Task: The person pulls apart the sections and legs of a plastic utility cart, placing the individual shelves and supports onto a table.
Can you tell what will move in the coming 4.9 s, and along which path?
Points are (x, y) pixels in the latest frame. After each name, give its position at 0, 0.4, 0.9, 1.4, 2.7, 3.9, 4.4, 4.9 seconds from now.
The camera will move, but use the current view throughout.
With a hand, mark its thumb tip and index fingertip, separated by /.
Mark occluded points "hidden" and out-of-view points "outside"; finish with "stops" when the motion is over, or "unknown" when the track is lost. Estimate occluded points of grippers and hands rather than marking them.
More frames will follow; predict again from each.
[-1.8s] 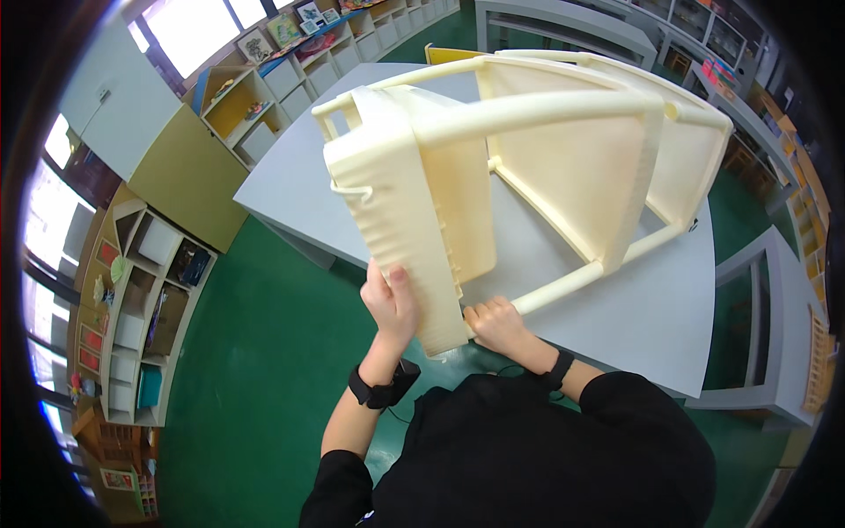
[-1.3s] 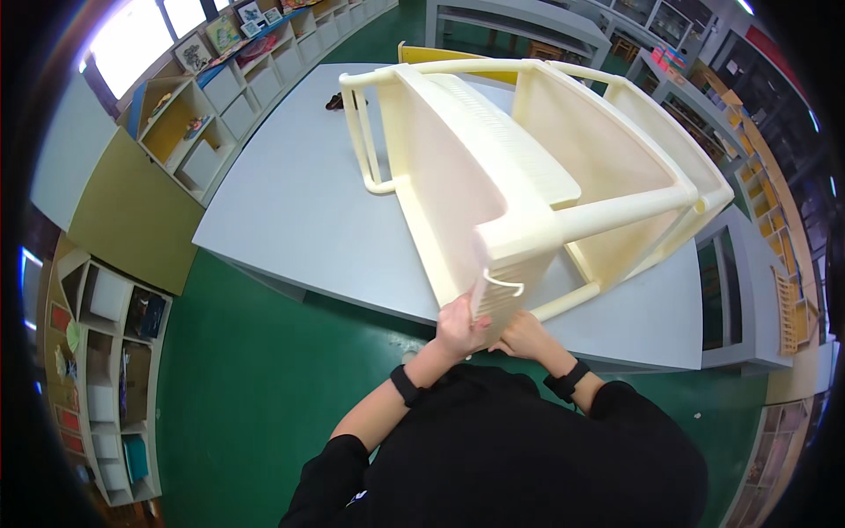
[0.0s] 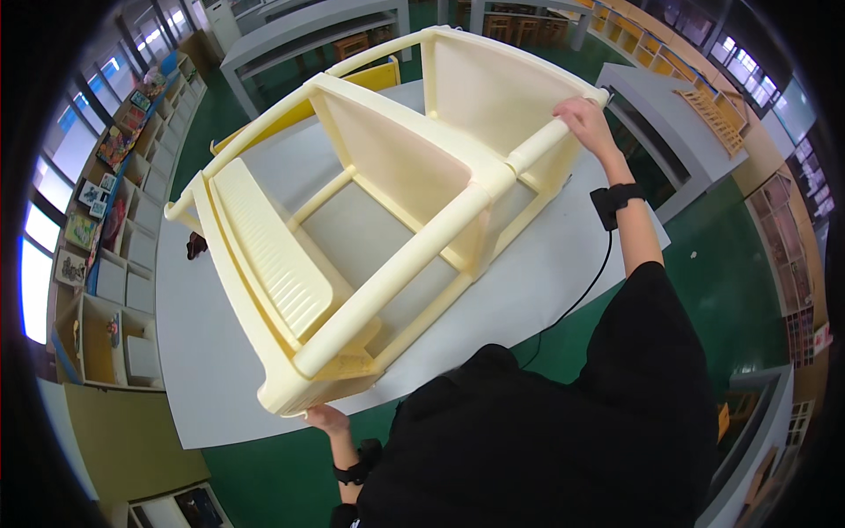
cream plastic cart body with two shelves: (346, 238) (350, 214) (352, 177) (341, 196) (373, 204) (364, 185) (362, 179) (354, 188)
cream wheeled base shelf with four legs: (508, 112) (519, 116) (557, 130) (554, 141) (560, 163) (598, 141) (593, 135) (573, 145)
cream plastic cart handle: (180, 214) (206, 176) (251, 104) (228, 124) (284, 110) (265, 101) (260, 103) (252, 107)
left hand: (310, 406)/(297, 381) (275, 405)/(269, 379) (230, 329)/(228, 313) (238, 324)/(197, 314) (340, 265)/(305, 258) (348, 284)/(303, 276) stops
right hand: (561, 107)/(559, 109) (577, 129)/(580, 134) (588, 163)/(594, 170) (600, 167)/(600, 171) (458, 295)/(465, 277) (543, 222)/(549, 222) (577, 187)/(585, 192) (611, 153)/(617, 157)

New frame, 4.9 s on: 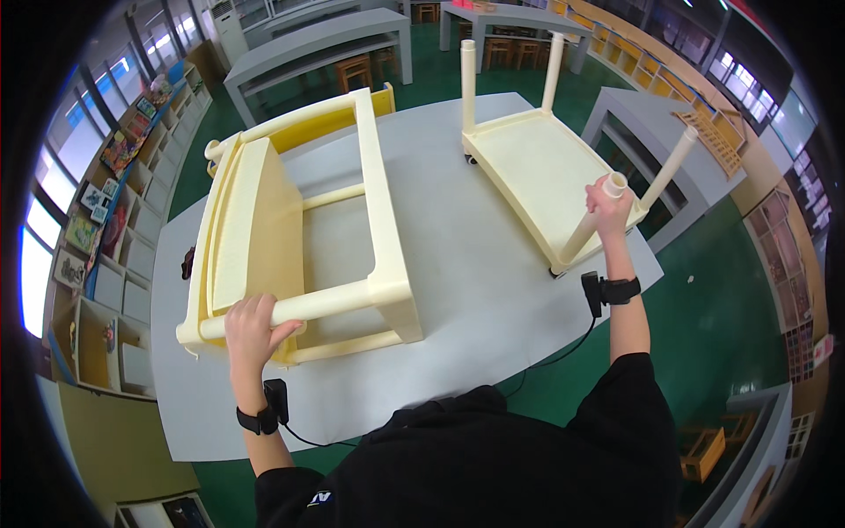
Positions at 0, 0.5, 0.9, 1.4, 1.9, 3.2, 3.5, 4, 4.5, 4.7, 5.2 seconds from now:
cream plastic cart body with two shelves: (310, 231) (298, 231) (287, 237) (277, 244) (282, 249) (288, 250) stops
cream wheeled base shelf with four legs: (548, 178) (531, 177) (521, 172) (527, 181) stops
cream plastic cart handle: (214, 153) (205, 162) (191, 171) (181, 181) (185, 185) (189, 191) stops
left hand: (305, 322)/(266, 315) (307, 319)/(270, 314) (315, 317)/(277, 313) (319, 320)/(285, 311) (406, 298)/(372, 282) (404, 301)/(364, 287) (405, 301)/(366, 286) (406, 304)/(361, 294) (406, 302)/(359, 296) stops
right hand: (586, 187)/(592, 191) (558, 151)/(567, 152) (534, 135)/(541, 137) (396, 301)/(391, 255) (400, 289)/(388, 245) (398, 293)/(388, 260) (397, 289)/(386, 259) (401, 286)/(390, 260) (398, 282)/(393, 258) (397, 284)/(389, 259) (405, 286)/(395, 257)

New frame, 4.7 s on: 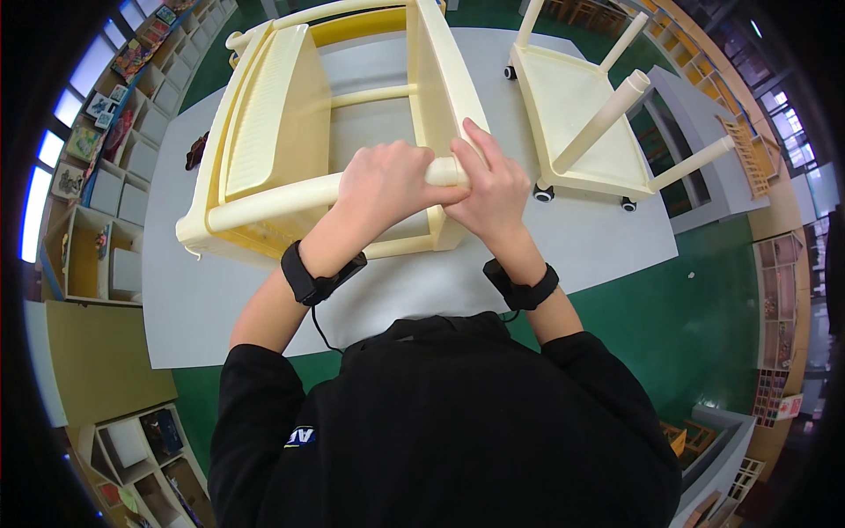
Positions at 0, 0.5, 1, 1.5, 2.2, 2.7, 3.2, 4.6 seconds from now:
cream plastic cart body with two shelves: (337, 125) (339, 124) (342, 129) (343, 130) (350, 142) (348, 147) (349, 149) (347, 128)
left hand: (463, 194)/(408, 180) (461, 196)/(403, 183) (463, 196)/(409, 180) (467, 200)/(403, 184) (432, 260)/(423, 240) (443, 256)/(430, 241) (443, 255)/(429, 242) (439, 264)/(431, 237)
right hand: (452, 176)/(453, 146) (460, 180)/(461, 146) (448, 209)/(503, 171) (431, 245)/(451, 223) (436, 241)/(449, 229) (439, 232)/(449, 220) (443, 233)/(455, 219) (449, 225)/(460, 214)

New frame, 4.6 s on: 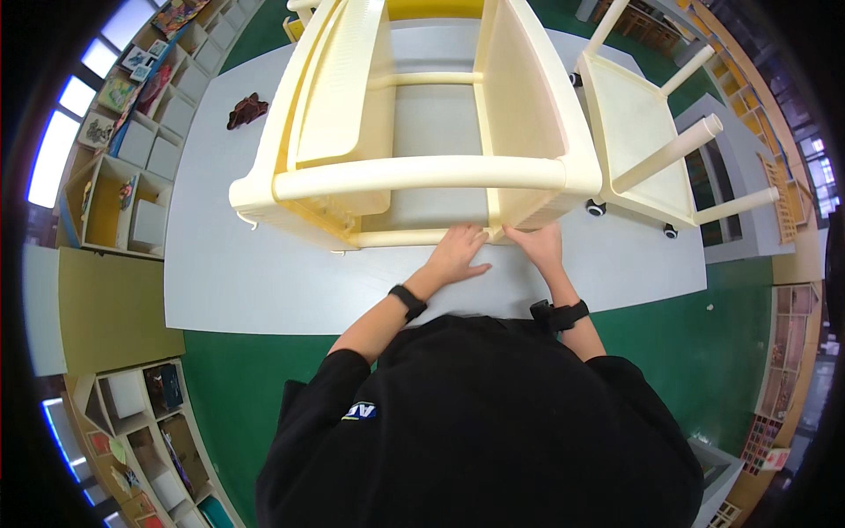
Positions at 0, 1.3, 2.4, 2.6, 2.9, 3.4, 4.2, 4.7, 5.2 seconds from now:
cream plastic cart body with two shelves: (409, 112) (365, 104) (368, 118) (368, 119) (373, 119) (371, 133) (423, 133) (420, 137) (417, 142)
cream plastic cart handle: (300, 7) (246, 60) (241, 71) (242, 72) (246, 72) (245, 78) (286, 64) (285, 74) (291, 92)
left hand: (487, 262)/(483, 235) (284, 205)/(273, 177) (284, 212)/(272, 187) (282, 213)/(271, 189) (278, 212)/(269, 188) stops
right hand: (505, 226)/(515, 216) (318, 207)/(327, 181) (301, 231)/(351, 194) (299, 234)/(353, 197) (299, 236)/(354, 198) (303, 238)/(322, 209) (363, 261)/(377, 244) (370, 262)/(383, 243) (363, 263)/(391, 249)

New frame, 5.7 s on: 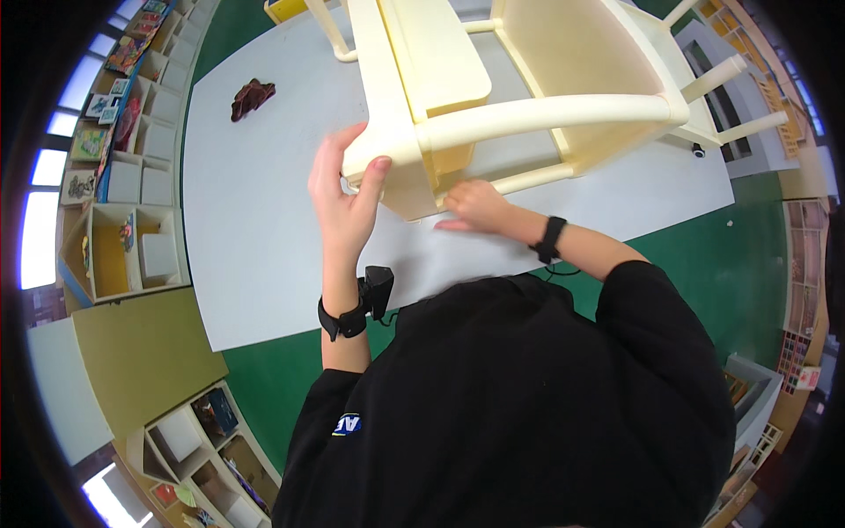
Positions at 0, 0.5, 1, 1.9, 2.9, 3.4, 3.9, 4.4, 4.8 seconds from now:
cream plastic cart body with two shelves: (502, 73) (493, 68) (488, 52) (459, 40) (472, 58) (469, 56) (486, 62) (477, 68) (468, 85)
cream plastic cart handle: (327, 26) (315, 14) (309, 7) outside (271, 44) (259, 105) (285, 140) (287, 156) (277, 150)
left hand: (389, 155)/(367, 132) (389, 154)/(367, 132) (388, 155)/(366, 130) (395, 169)/(371, 145) (422, 261)/(455, 262) (540, 260)/(576, 251) (270, 84)/(250, 69) (302, 82)/(279, 93) (308, 79)/(284, 100)
right hand: (440, 230)/(461, 209) (430, 166)/(457, 127) (420, 173)/(468, 135) (499, 31)/outside (588, 148)/(598, 150) (618, 109)/(624, 108) (632, 76)/(640, 80) (698, 71)/(695, 53) (366, 58)/(342, 15)

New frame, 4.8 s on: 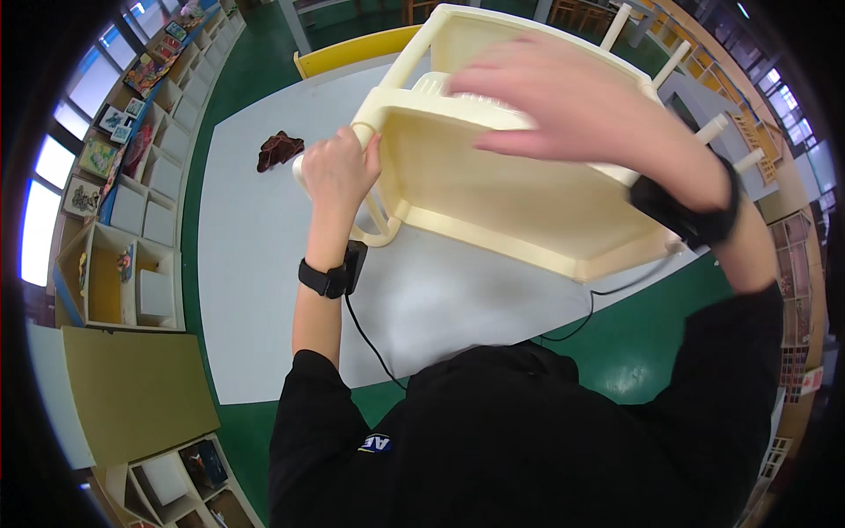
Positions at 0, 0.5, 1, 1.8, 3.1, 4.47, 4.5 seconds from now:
cream plastic cart body with two shelves: (522, 165) (521, 149) (531, 144) (530, 145) (529, 151) (518, 177) (517, 178)
cream plastic cart handle: (337, 205) (335, 205) (338, 207) (343, 226) (377, 236) (458, 272) (456, 274)
left hand: (376, 139)/(349, 155) (387, 138)/(354, 156) (380, 139)/(345, 160) (368, 162)/(340, 194) (420, 201)/(396, 211) (534, 303)/(531, 290) (534, 306)/(530, 292)
right hand: (481, 137)/(464, 91) (389, 135)/(375, 122) (379, 127)/(369, 120) (373, 143)/(359, 131) (379, 141)/(359, 135) (369, 140)/(345, 137) (368, 142)/(344, 138)

